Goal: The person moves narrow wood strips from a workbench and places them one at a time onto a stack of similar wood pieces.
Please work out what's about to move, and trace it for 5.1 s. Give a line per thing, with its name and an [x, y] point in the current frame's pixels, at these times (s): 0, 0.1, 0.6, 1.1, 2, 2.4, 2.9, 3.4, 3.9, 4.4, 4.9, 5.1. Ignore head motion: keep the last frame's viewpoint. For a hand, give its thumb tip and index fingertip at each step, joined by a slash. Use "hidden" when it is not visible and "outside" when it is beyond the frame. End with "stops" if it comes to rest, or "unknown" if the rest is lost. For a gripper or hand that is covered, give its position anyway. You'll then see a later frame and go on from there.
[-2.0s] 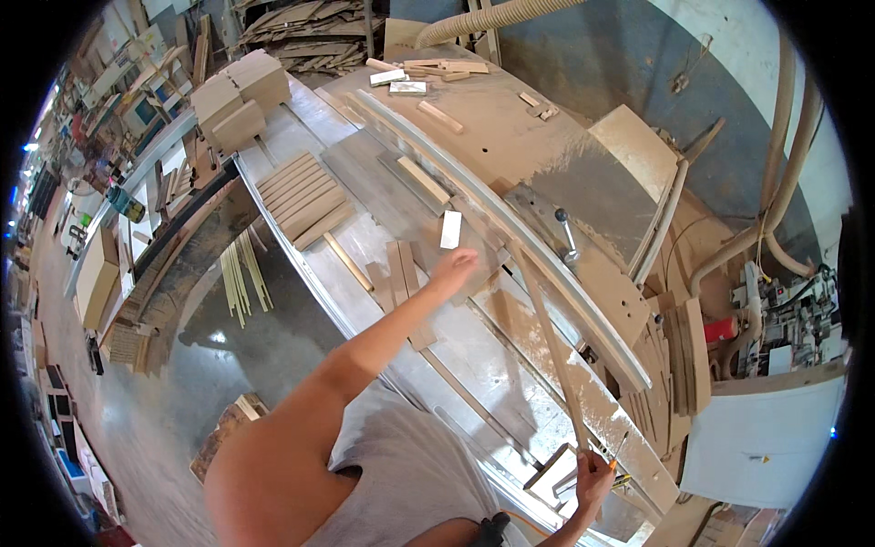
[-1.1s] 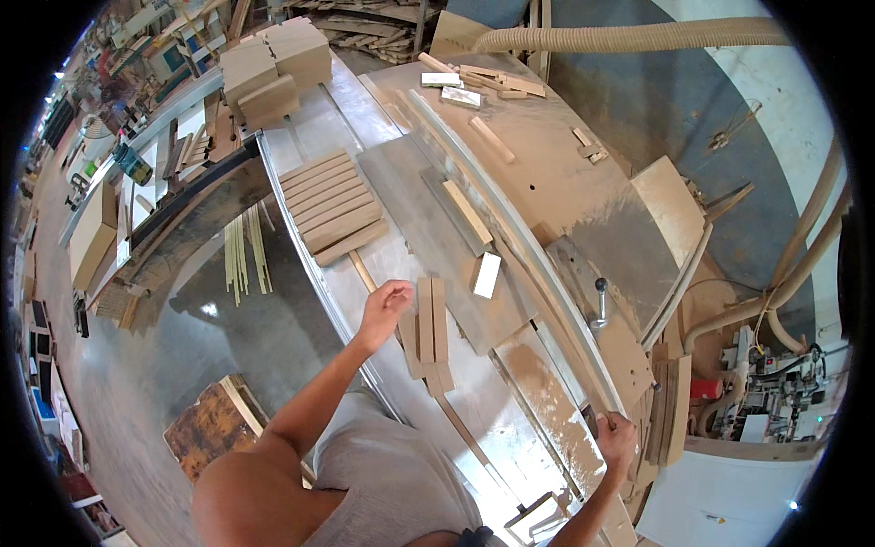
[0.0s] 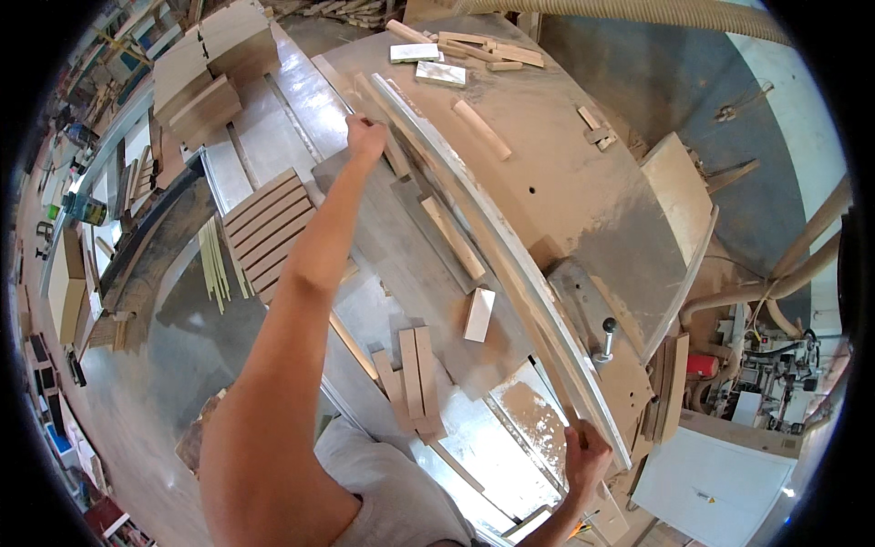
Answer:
long wooden push stick: [530, 328] [547, 349] [582, 405] [558, 451] [551, 413] [561, 389] [564, 343] [532, 315] [541, 355] [533, 379] [535, 395] [536, 405]
short narrow wood strip: [391, 153] [404, 152] [515, 324] [524, 333] [513, 295] [496, 271] [452, 208] [396, 144] [392, 129] [369, 287] [322, 281] [321, 280]
left hand: [385, 125]/[378, 120] [405, 126]/[402, 115] [516, 341]/[527, 341] [538, 353]/[535, 328] [440, 356]/[446, 339] [398, 347]/[406, 331] [416, 258]/[421, 246] [402, 143]/[378, 140] [389, 140]/[385, 129] [371, 299]/[358, 270] [338, 272]/[332, 256] [331, 265]/[329, 255]
right hand: [572, 432]/[582, 427] [571, 453]/[579, 449] [542, 520]/[540, 525] [538, 546]/[541, 543] [557, 509]/[560, 506] [589, 479]/[595, 480] [606, 440]/[612, 439] [575, 416]/[585, 409] [555, 489]/[559, 488] [542, 494]/[544, 494] [535, 508]/[537, 508] [536, 514]/[536, 515]

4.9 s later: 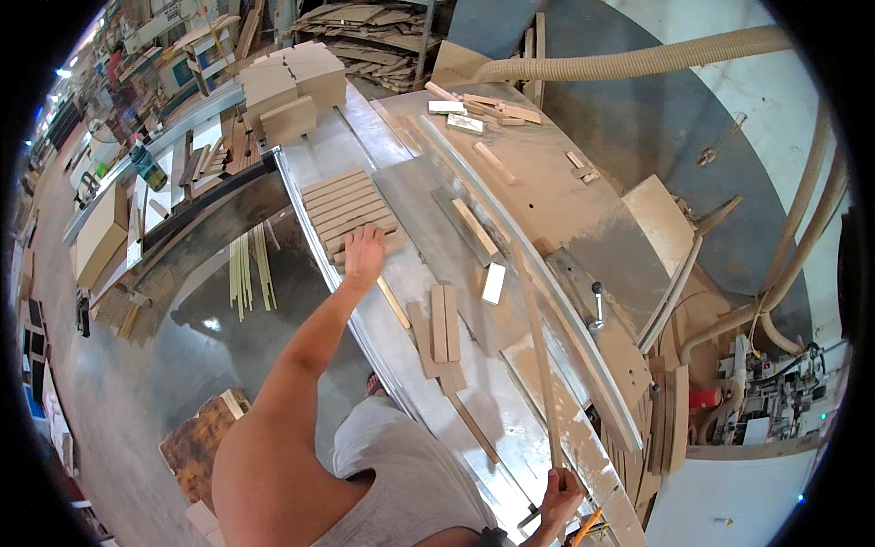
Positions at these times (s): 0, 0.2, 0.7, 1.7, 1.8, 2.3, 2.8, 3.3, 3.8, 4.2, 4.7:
long wooden push stick: [543, 356] [544, 364] [532, 383] [553, 420] [550, 422] [555, 421] [564, 406] [570, 358] [549, 298] [529, 269] [524, 340]
short narrow wood strip: [422, 338] [422, 338] [425, 348] [512, 291] [509, 292] [528, 301] [523, 288] [509, 256] [466, 199] [420, 155] hidden
left hand: [382, 248]/[380, 235] [379, 241]/[378, 233] [424, 314]/[406, 302] [522, 320]/[515, 300] [521, 327]/[514, 309] [522, 299]/[522, 285] [477, 305]/[479, 294] [427, 292]/[432, 283] [446, 231]/[448, 225] [424, 170]/[406, 166] [406, 152]/[405, 151]
right hand: [553, 474]/[556, 476] [555, 480]/[555, 484] [548, 480]/[550, 481] [534, 521]/[532, 525] [537, 524]/[536, 527] [548, 521]/[550, 523] [579, 496]/[583, 495] [609, 447]/[617, 452] [590, 371]/[596, 370] [569, 347]/[578, 341] [536, 425]/[548, 425]

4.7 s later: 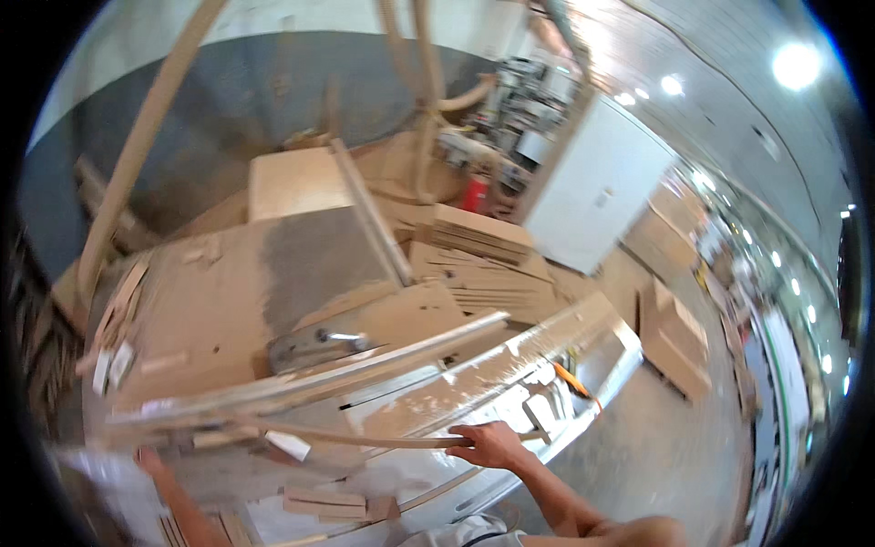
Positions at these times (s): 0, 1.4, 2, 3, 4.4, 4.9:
long wooden push stick: [358, 440] [441, 407] [450, 412] [455, 432] [432, 405] [446, 401]
short narrow wood strip: hidden hidden hidden [334, 505] [311, 425] [295, 411]
left hand: [141, 439]/[140, 436] [348, 468]/[349, 474] [392, 475]/[391, 476] [338, 513]/[341, 505] [339, 422]/[310, 417] [291, 413]/[269, 412]
right hand: [452, 451]/[455, 433] [496, 465]/[501, 464] [510, 474]/[499, 456] [517, 506]/[516, 505] [552, 423]/[549, 413] [559, 413]/[557, 406]

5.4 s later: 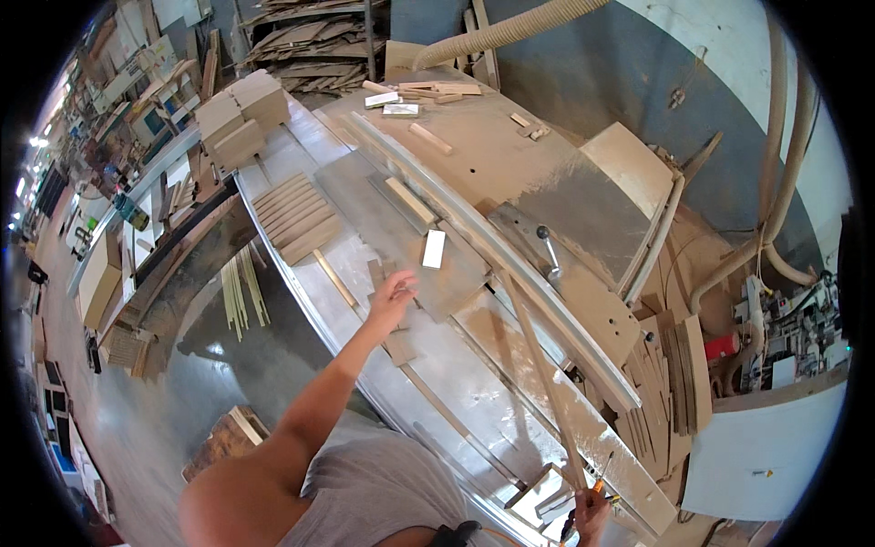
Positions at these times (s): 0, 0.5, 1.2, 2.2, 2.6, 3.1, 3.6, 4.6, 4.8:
long wooden push stick: [547, 376] [532, 334] [505, 260] [511, 241] [480, 267] [491, 302] [474, 308] [519, 355] [528, 357]
short narrow wood strip: [474, 248] [441, 223] [399, 182] [367, 136] [339, 187] [317, 233] [313, 236] stops
short narrow wood strip: [379, 284] [379, 284] [379, 284] [379, 284] [379, 284] [379, 284] [379, 284] [409, 283] [461, 256]
left hand: [414, 293]/[414, 274] [318, 315]/[319, 299] [336, 249]/[340, 237] [358, 154]/[354, 150] [337, 204]/[334, 199] [316, 247]/[313, 236] [303, 243]/[298, 234] [407, 265]/[407, 269] [454, 252]/[452, 255]
right hand: [581, 493]/[583, 499] [588, 432]/[596, 442] [571, 334]/[585, 343] [521, 379]/[527, 391] [515, 394]/[528, 397] [513, 432]/[527, 437] [512, 439]/[522, 445] [532, 483]/[540, 484] [558, 478]/[571, 472]

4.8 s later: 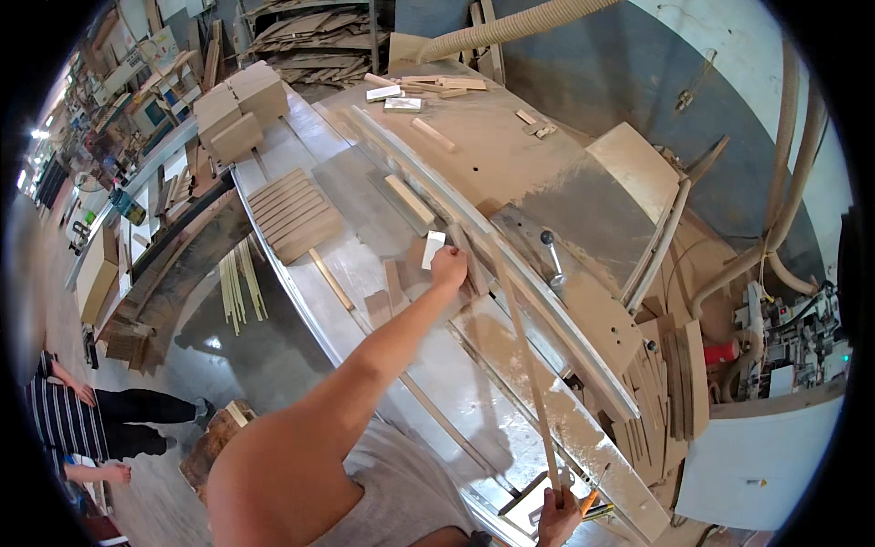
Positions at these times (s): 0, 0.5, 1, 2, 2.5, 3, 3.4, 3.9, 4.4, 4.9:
long wooden push stick: [530, 366] [535, 390] [550, 384] [552, 348] [560, 349] [547, 316] [518, 267] [490, 235] [515, 255] [478, 239]
short narrow wood strip: [468, 260] [477, 260] [474, 253] [473, 250] [468, 244] [440, 209] [397, 167] [357, 137] [344, 134] [364, 203]
left hand: [461, 255]/[458, 257] [490, 262]/[481, 252] [468, 263]/[467, 251] [400, 296]/[403, 284] [382, 291]/[390, 284] [374, 275]/[382, 269] [363, 240]/[370, 235] [365, 149]/[357, 154] [361, 146]/[356, 147] [379, 225]/[374, 221]
right hand: [553, 491]/[566, 484] [562, 514]/[568, 512] [587, 494]/[592, 491] [611, 463]/[614, 465] [616, 456]/[625, 463] [611, 408]/[625, 416] [588, 340]/[606, 348] [551, 309]/[564, 319] [554, 397]/[558, 408] [511, 403]/[520, 417]

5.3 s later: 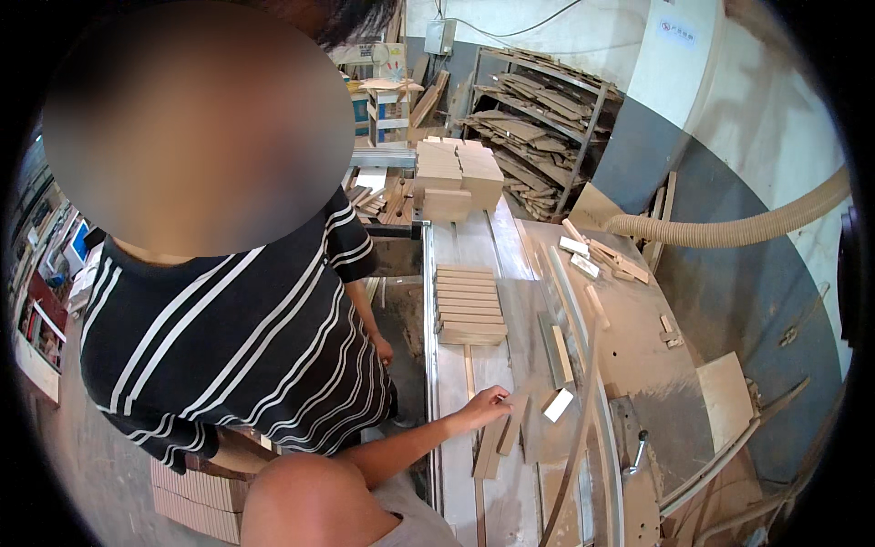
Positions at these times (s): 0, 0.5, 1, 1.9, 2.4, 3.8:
long wooden push stick: [585, 417] [566, 434] [568, 452] [576, 484] [584, 513] [588, 489]
short narrow wood strip: [509, 402] [525, 413] [527, 424] [557, 448] [576, 419] [573, 426]
left hand: [512, 409]/[510, 401] [502, 434]/[504, 426] [511, 438]/[514, 430] [539, 449]/[550, 439] [565, 424]/[575, 417] [566, 457]/[570, 444]

